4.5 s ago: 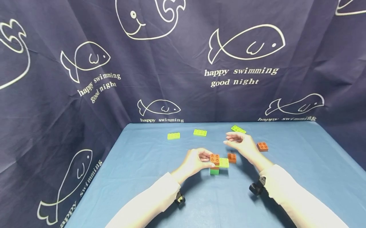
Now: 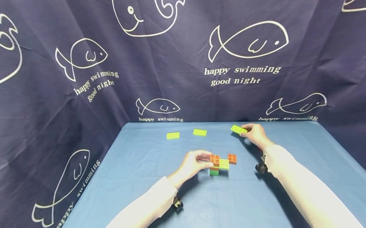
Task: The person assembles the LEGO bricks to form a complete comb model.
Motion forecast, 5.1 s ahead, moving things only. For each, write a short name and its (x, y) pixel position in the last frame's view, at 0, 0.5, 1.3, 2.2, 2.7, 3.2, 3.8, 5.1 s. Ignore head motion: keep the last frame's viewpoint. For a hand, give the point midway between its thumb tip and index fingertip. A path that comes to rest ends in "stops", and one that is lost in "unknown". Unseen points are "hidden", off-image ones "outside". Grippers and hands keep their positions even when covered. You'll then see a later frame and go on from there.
lime green flat LEGO plate: (239, 130) (239, 130) (237, 134) (226, 140) (222, 150) (221, 156) stops
right hand: (245, 131) (246, 132) (242, 135) (231, 141) (227, 151) (226, 158) stops

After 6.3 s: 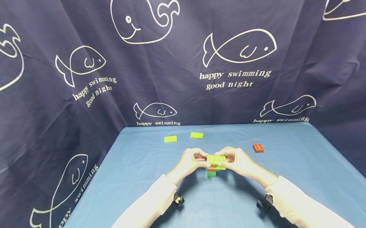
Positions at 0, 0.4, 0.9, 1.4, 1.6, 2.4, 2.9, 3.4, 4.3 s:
left hand: (214, 161) (212, 161) (213, 161) (213, 159) (213, 153) (225, 149) (233, 150) (238, 153) (237, 161)

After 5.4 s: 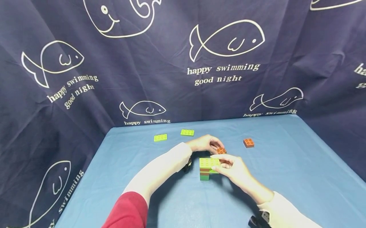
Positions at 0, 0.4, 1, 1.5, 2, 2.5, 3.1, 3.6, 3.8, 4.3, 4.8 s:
orange square LEGO brick: (221, 151) (212, 142) (201, 140) (203, 150) (206, 156) (204, 158) stops
left hand: (225, 152) (216, 142) (204, 140) (206, 150) (209, 156) (208, 159) (209, 162) (207, 159) stops

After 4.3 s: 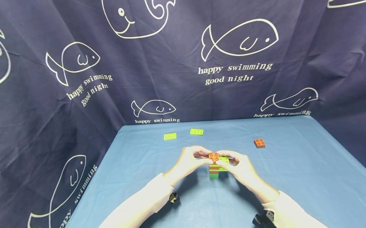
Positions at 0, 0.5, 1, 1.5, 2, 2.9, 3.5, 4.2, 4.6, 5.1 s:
right hand: (220, 158) (220, 158) (220, 159) (220, 159) (220, 151) (214, 127) (206, 127) (203, 130) (203, 131) (209, 131)

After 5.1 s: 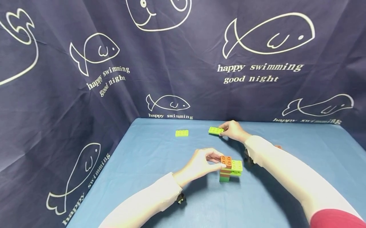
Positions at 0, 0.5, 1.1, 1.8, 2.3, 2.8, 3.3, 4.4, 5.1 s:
lime green flat LEGO plate: (216, 131) (219, 130) (224, 134) (233, 152) (235, 159) stops
right hand: (223, 132) (227, 130) (233, 135) (240, 153) (242, 160) (242, 162) (241, 161) (235, 162) (236, 163)

